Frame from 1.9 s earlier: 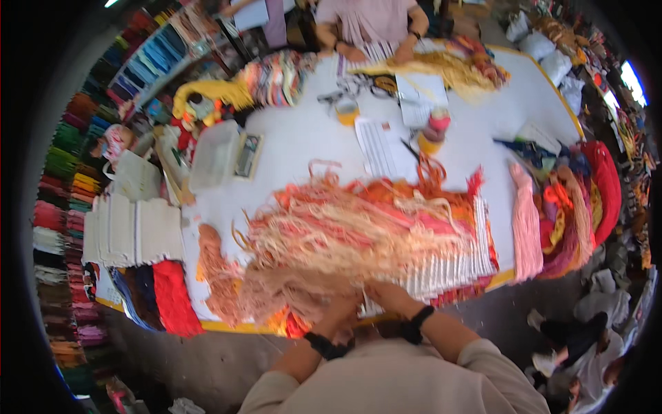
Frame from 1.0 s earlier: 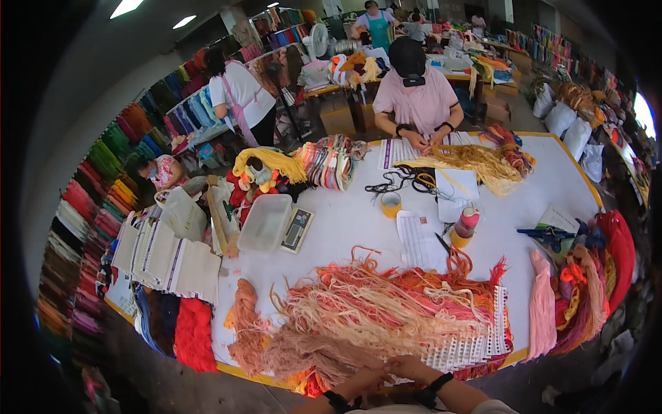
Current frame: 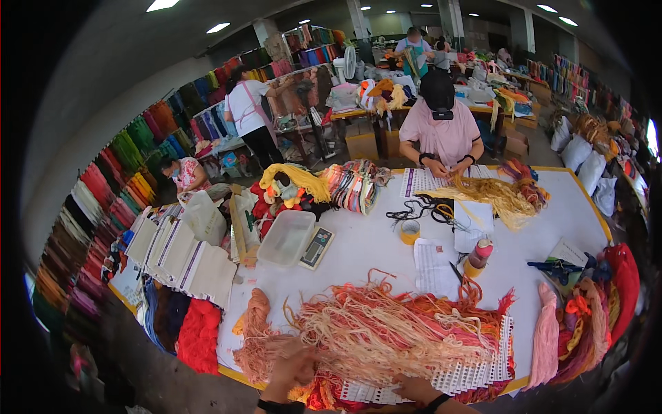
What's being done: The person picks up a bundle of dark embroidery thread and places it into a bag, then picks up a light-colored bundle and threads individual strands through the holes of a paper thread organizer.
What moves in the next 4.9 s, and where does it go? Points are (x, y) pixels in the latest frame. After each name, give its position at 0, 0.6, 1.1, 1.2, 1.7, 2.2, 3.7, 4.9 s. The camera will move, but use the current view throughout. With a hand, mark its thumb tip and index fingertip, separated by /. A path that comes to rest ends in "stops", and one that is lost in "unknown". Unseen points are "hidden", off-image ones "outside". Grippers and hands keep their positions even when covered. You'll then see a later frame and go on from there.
light tan embroidery thread bundle: (287, 359) (300, 364) (283, 362) (284, 362) (283, 365) (296, 357) (337, 372) (309, 351)
left hand: (307, 352)/(311, 353) (361, 367)/(370, 358) (315, 357)/(340, 358) (318, 361)/(341, 361) (322, 368)/(335, 368) (272, 329)/(278, 331) (397, 393)/(400, 393) (290, 321)/(296, 319)
right hand: (395, 392)/(397, 383) (362, 373)/(363, 372) (346, 367)/(345, 365) (338, 373)/(337, 370) (334, 379)/(334, 378) (518, 377)/(519, 372) (399, 386)/(400, 381) (399, 390)/(405, 382)

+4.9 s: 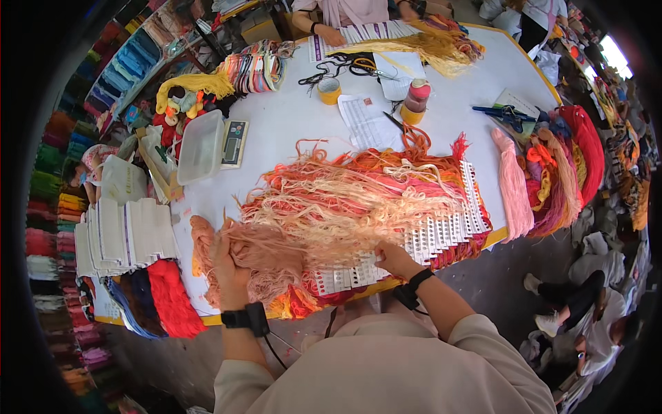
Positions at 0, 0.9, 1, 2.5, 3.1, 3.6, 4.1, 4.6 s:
light tan embroidery thread bundle: (263, 257) (296, 259) (296, 259) (267, 263) (304, 251) (310, 256) (317, 250) (299, 257)
left hand: (228, 231)/(234, 227) (345, 239)/(362, 230) (347, 240)/(362, 232) (258, 249)/(263, 242) (361, 254)/(361, 258) (378, 257)/(380, 261) (375, 256)/(380, 254) (318, 253)/(320, 255)
right hand: (377, 265)/(379, 255) (364, 248)/(363, 246) (367, 246)/(363, 246) (553, 190)/(551, 188) (390, 250)/(391, 247) (386, 253)/(386, 248) (387, 255)/(387, 251) (383, 266)/(384, 256)

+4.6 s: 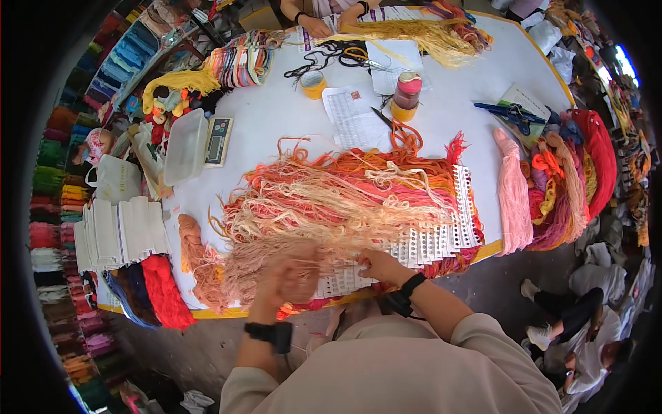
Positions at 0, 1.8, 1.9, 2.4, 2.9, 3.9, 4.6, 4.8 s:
light tan embroidery thread bundle: (269, 267) (251, 281) (252, 280) (255, 275) (285, 267) (280, 271) (266, 260) (263, 263)
left hand: (288, 263)/(290, 265) (313, 267)/(323, 257) (309, 268)/(321, 259) (289, 266)/(300, 267) (363, 266)/(363, 271) (376, 269)/(373, 274) (242, 244)/(248, 246) (302, 242)/(308, 249)
right hand: (360, 275)/(362, 264) (328, 270)/(326, 270) (346, 258)/(343, 260) (500, 210)/(494, 206) (370, 262)/(371, 258) (370, 259)/(369, 256) (369, 253)/(369, 256) (371, 253)/(370, 256)

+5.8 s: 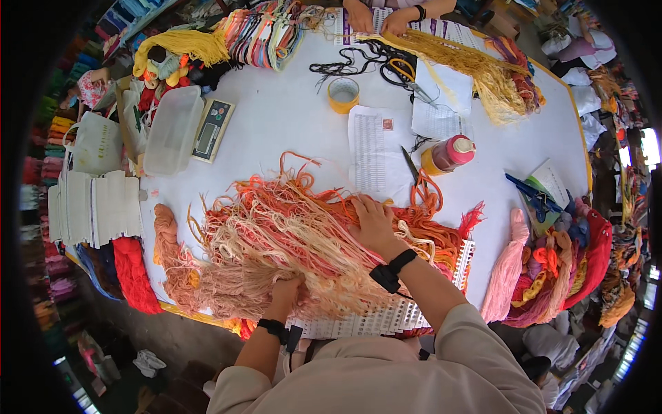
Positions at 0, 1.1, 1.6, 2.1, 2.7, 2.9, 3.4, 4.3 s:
light tan embroidery thread bundle: (244, 287) (244, 286) (243, 290) (240, 288) (241, 286) (241, 285) (241, 286) (238, 306)
left hand: (303, 275)/(304, 285) (301, 269)/(303, 279) (301, 269)/(303, 278) (301, 269)/(302, 277) (301, 268)/(302, 278) (301, 268)/(302, 278) (301, 268)/(302, 279) (257, 284)/(273, 288)
right hand: (351, 227)/(357, 201) (407, 281)/(412, 282) (405, 278)/(410, 278) (404, 277)/(411, 277) (405, 276)/(410, 277) (405, 276)/(409, 277) (403, 276)/(408, 278) (397, 294)/(405, 286)

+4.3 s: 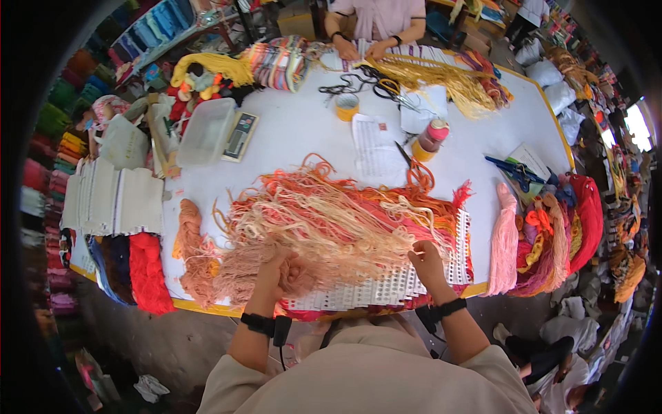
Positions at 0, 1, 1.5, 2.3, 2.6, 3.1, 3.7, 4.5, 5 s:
light tan embroidery thread bundle: (264, 271) (242, 292) (250, 287) (297, 274) (293, 272) (297, 274) (282, 274) (280, 289) (287, 288)
left hand: (284, 247)/(297, 254) (293, 283)/(322, 274) (309, 280)/(323, 274) (369, 283)/(369, 287) (372, 285)/(370, 289) (369, 280)/(373, 282) (315, 269)/(319, 265) (341, 270)/(365, 260) (350, 272)/(373, 263)
right hand: (409, 254)/(415, 248) (315, 294)/(315, 294) (332, 296)/(328, 299) (400, 277)/(400, 275) (383, 280)/(382, 277) (382, 283)/(382, 283) (376, 293)/(379, 285) (363, 284)/(361, 281) (366, 287)/(365, 285)

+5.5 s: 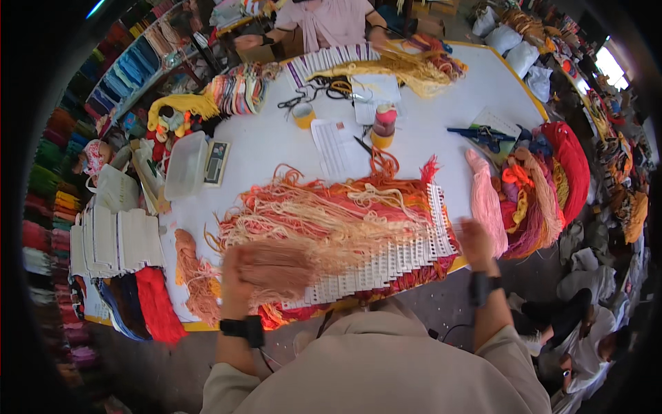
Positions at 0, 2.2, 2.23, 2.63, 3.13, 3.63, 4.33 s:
light tan embroidery thread bundle: (269, 271) (262, 260) (265, 261) (268, 269) (276, 269) (286, 265) (291, 265)
left hand: (236, 256)/(245, 253) (273, 238)/(287, 233) (278, 240)/(294, 233) (315, 242)/(338, 234) (329, 245)/(340, 236) (339, 240)/(350, 238) (359, 263)/(361, 268)
right hand: (466, 231)/(463, 222) (365, 265)/(365, 260) (362, 261)/(362, 255) (334, 256)/(334, 253) (345, 251)/(344, 251) (363, 241)/(363, 241) (394, 251)/(392, 250)

